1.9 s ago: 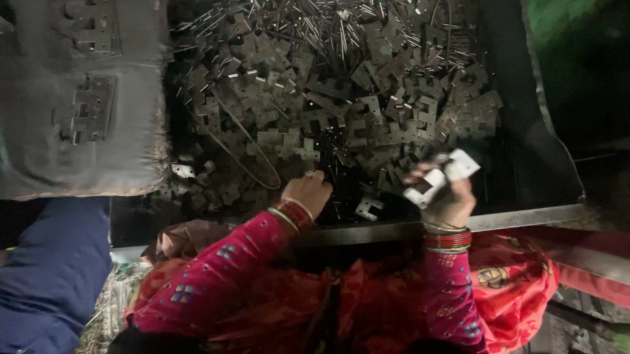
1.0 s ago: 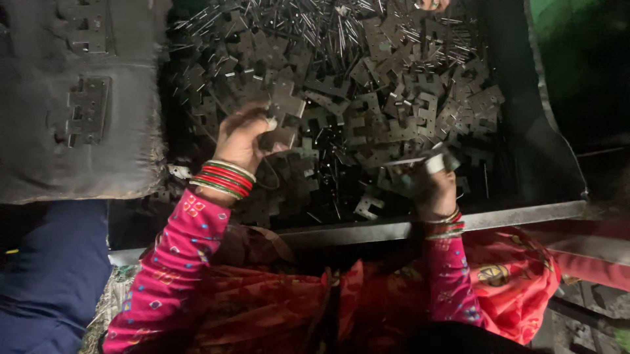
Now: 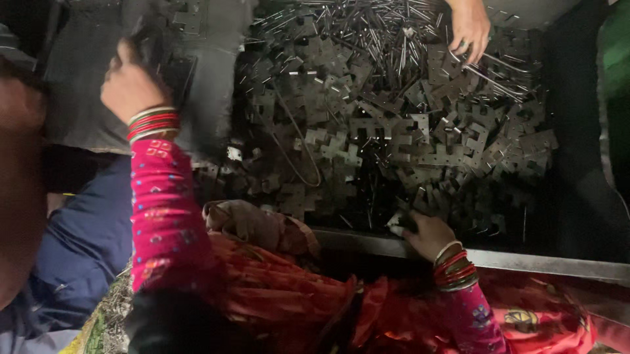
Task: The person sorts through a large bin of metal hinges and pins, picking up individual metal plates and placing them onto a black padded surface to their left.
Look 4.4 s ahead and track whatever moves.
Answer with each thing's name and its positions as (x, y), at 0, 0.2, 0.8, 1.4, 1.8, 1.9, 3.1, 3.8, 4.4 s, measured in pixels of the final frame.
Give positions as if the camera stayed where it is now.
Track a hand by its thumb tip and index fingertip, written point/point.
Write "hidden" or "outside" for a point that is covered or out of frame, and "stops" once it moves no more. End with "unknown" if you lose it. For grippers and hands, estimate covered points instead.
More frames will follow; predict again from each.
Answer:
notched metal hinge plate: (148, 44) (153, 76) (153, 76) (153, 76) (153, 76) (153, 76) hidden hidden hidden
notched metal hinge plate: (141, 44) (140, 52) (140, 78) (140, 78) (140, 78) (140, 78) hidden hidden hidden
notched metal hinge plate: (400, 220) (406, 219) (503, 197) (387, 204) (479, 196) (455, 202) (209, 73) (171, 96) (171, 96)
notched metal hinge plate: hidden hidden (347, 154) (347, 158) (360, 165) (357, 160) (201, 74) (159, 94) (159, 94)
notched metal hinge plate: hidden hidden hidden hidden hidden hidden hidden (483, 195) (391, 170)
left hand: (146, 75)/(131, 54) (150, 65)/(115, 35) (354, 199)/(357, 189) (352, 193)/(352, 184) (357, 158)/(360, 154) (361, 148)/(359, 139) (215, 98)/(211, 90) (336, 158)/(343, 148) (358, 145)/(352, 142)
right hand: (400, 232)/(409, 216) (397, 231)/(404, 211) (539, 206)/(517, 185) (391, 222)/(383, 208) (464, 199)/(462, 189) (461, 189)/(446, 187) (400, 181)/(407, 177) (493, 196)/(503, 184) (383, 179)/(392, 170)

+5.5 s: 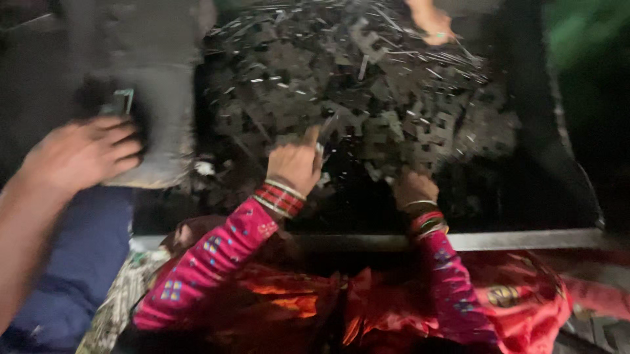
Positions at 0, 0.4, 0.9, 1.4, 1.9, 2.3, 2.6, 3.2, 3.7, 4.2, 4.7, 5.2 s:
notched metal hinge plate: (330, 128) (169, 91) (131, 117) hidden hidden hidden hidden hidden hidden hidden hidden hidden
notched metal hinge plate: (323, 130) (160, 92) (116, 117) hidden hidden hidden hidden hidden hidden hidden hidden hidden
notched metal hinge plate: hidden (406, 170) (416, 172) (376, 189) (404, 189) (376, 188) (354, 165) (129, 88) (132, 117) hidden hidden hidden
notched metal hinge plate: hidden hidden hidden (321, 161) (331, 170) (359, 179) (348, 165) (121, 89) (117, 117) hidden hidden hidden
notched metal hinge plate: hidden hidden hidden hidden hidden hidden hidden (412, 190) (452, 182) (443, 181) (386, 140) (393, 154)
left hand: (316, 155)/(314, 128) (161, 105)/(157, 114) (278, 151)/(278, 153) (336, 189)/(335, 185) (328, 170)/(326, 168) (364, 198)/(354, 179) (345, 178)/(340, 157) (121, 92)/(124, 104) (308, 171)/(313, 166) (319, 165)/(318, 157) (294, 129)/(302, 120) (293, 122)/(304, 115)
right hand: (392, 180)/(404, 180) (393, 183)/(403, 167) (451, 163)/(443, 163) (356, 199)/(366, 191) (389, 190)/(392, 183) (380, 180)/(375, 173) (372, 194)/(376, 184) (399, 205)/(415, 189) (468, 182)/(467, 175) (441, 176)/(434, 168) (375, 155)/(379, 147) (388, 161)/(395, 156)

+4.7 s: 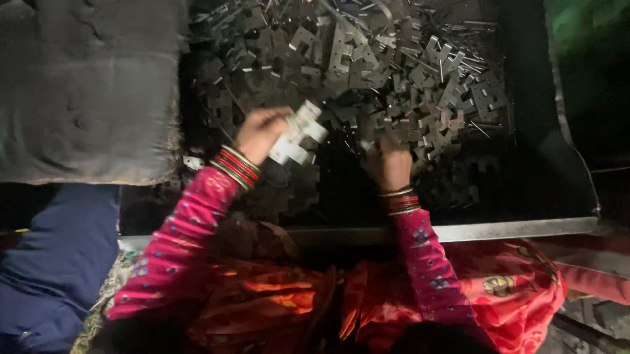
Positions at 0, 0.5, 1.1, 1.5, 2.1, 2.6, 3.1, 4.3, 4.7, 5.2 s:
notched metal hinge plate: (379, 133) (385, 148) (355, 169) (84, 70) (110, 92) (110, 92) hidden hidden hidden hidden
notched metal hinge plate: (298, 133) (299, 124) (343, 158) (76, 70) (91, 96) (91, 96) hidden hidden hidden hidden
notched metal hinge plate: hidden hidden hidden (417, 177) (438, 173) (351, 169) (379, 158) (321, 115) (113, 74) (118, 100)
notched metal hinge plate: hidden hidden hidden hidden (297, 140) (300, 140) (298, 128) (311, 117) (103, 76) (100, 101)
notched metal hinge plate: hidden hidden hidden hidden hidden hidden hidden hidden (383, 134) (400, 126)
left hand: (285, 123)/(293, 113) (284, 115)/(295, 109) (335, 172)/(329, 152) (86, 92)/(70, 83) (305, 175)/(304, 161) (313, 169)/(309, 156) (290, 112)/(297, 111) (285, 149)/(291, 128) (113, 98)/(95, 78) (303, 176)/(294, 167)
right hand: (367, 149)/(371, 141) (380, 155)/(387, 150) (364, 171)/(358, 162) (408, 186)/(421, 170) (458, 163)/(438, 159) (348, 179)/(355, 166) (368, 168)/(376, 160) (356, 159)/(367, 145) (375, 157)/(371, 140) (429, 152)/(427, 128)

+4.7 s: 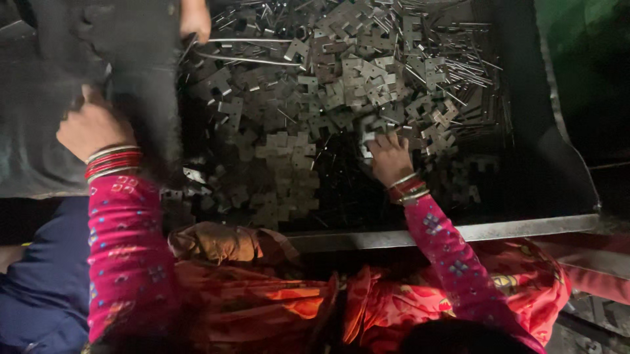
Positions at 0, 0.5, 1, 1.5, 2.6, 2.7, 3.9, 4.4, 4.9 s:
notched metal hinge plate: (106, 87) (111, 112) (111, 112) (111, 112) (111, 112) (111, 112) hidden hidden hidden
notched metal hinge plate: (96, 88) (94, 114) (94, 114) (94, 114) (94, 114) (94, 114) hidden hidden hidden
notched metal hinge plate: (379, 136) (394, 128) (361, 154) (383, 146) (261, 100) (241, 104) hidden hidden hidden
notched metal hinge plate: hidden (287, 149) (305, 163) (304, 120) (256, 107) (237, 111) (312, 161) (314, 165) (326, 173)
notched metal hinge plate: hidden hidden hidden hidden hidden (377, 148) (356, 161) (410, 157) (359, 175)
left hand: (108, 109)/(90, 91) (300, 180)/(291, 171) (308, 173)/(307, 164) (288, 129)/(289, 108) (249, 122)/(253, 103) (238, 121)/(238, 103) (297, 175)/(304, 149) (306, 177)/(315, 160) (315, 177)/(321, 153)
right hand: (372, 158)/(367, 142) (424, 152)/(421, 129) (347, 161)/(354, 147) (365, 153)/(371, 139) (374, 163)/(373, 148) (373, 163)/(379, 151) (361, 179)/(357, 168) (419, 149)/(413, 147) (356, 174)/(356, 165)

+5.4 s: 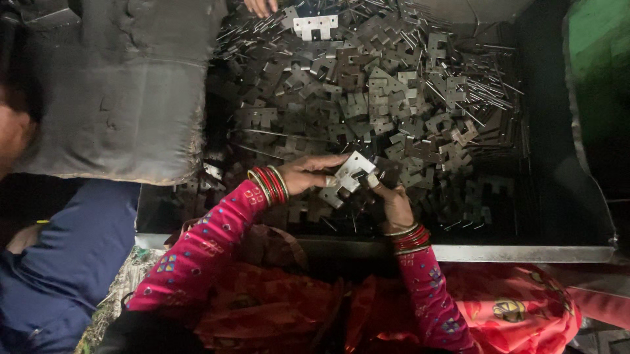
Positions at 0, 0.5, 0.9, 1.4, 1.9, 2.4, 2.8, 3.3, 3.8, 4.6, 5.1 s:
bent wire loop: (271, 144) (271, 144) (271, 144) (271, 144) (271, 144) (281, 136) (267, 75) (237, 134) (238, 146) (238, 161) (238, 161)
notched metal hinge plate: (346, 178) (335, 167) (345, 161) (216, 86) (132, 104) stops
notched metal hinge plate: (384, 177) (379, 171) (380, 172) (225, 84) (148, 108) stops
notched metal hinge plate: hidden hidden hidden (390, 184) (377, 202) (375, 201) (375, 200) (376, 198) (379, 196) (384, 195) (391, 193)
left hand: (335, 183)/(351, 155) (321, 176)/(333, 156) (339, 170)/(334, 151) (224, 123)/(217, 115) (234, 113)/(226, 107) (297, 135)/(294, 137) (255, 84)/(255, 79) (256, 125)/(254, 125) (258, 126)/(257, 129) (309, 156)/(307, 148) (328, 196)/(331, 188)
right hand: (373, 180)/(370, 170) (366, 174)/(361, 174) (361, 174)/(360, 171) (376, 200)/(372, 183) (367, 204)/(367, 198) (363, 204)/(370, 195) (366, 204)/(364, 197) (366, 201)/(368, 195) (367, 200)/(371, 191) (372, 198)/(373, 193) (378, 196)/(381, 190)

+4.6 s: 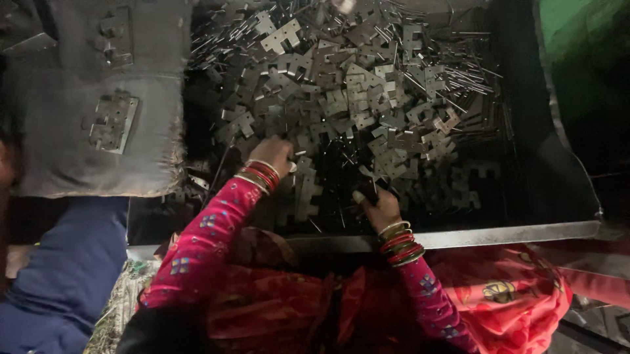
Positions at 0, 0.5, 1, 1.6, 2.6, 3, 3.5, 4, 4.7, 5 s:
notched metal hinge plate: (368, 191) (375, 188) (397, 186) (388, 182) (70, 129) (81, 129) stops
notched metal hinge plate: hidden (311, 166) (311, 167) (340, 168) (57, 132) (67, 130) stops
notched metal hinge plate: hidden hidden hidden hidden (382, 160) (389, 150) (382, 165) (358, 169) (401, 185) (353, 189)
notched metal hinge plate: hidden hidden hidden hidden hidden hidden (311, 189) (285, 152) (317, 138) (341, 185)
left hand: (291, 159)/(288, 151) (312, 197)/(315, 188) (344, 199)/(332, 187) (334, 169)/(334, 159) (65, 133)/(42, 126) (281, 152)/(273, 151) (307, 178)/(307, 169) (288, 184)/(289, 178) (314, 145)/(308, 136) (347, 186)/(339, 173)
right hand: (356, 195)/(358, 190) (362, 193)/(364, 186) (384, 189)/(384, 185) (380, 187)/(377, 180) (371, 171)/(387, 156) (375, 163)/(398, 143) (370, 172)/(373, 166) (349, 182)/(358, 171) (408, 170)/(393, 166) (366, 170)/(352, 168)

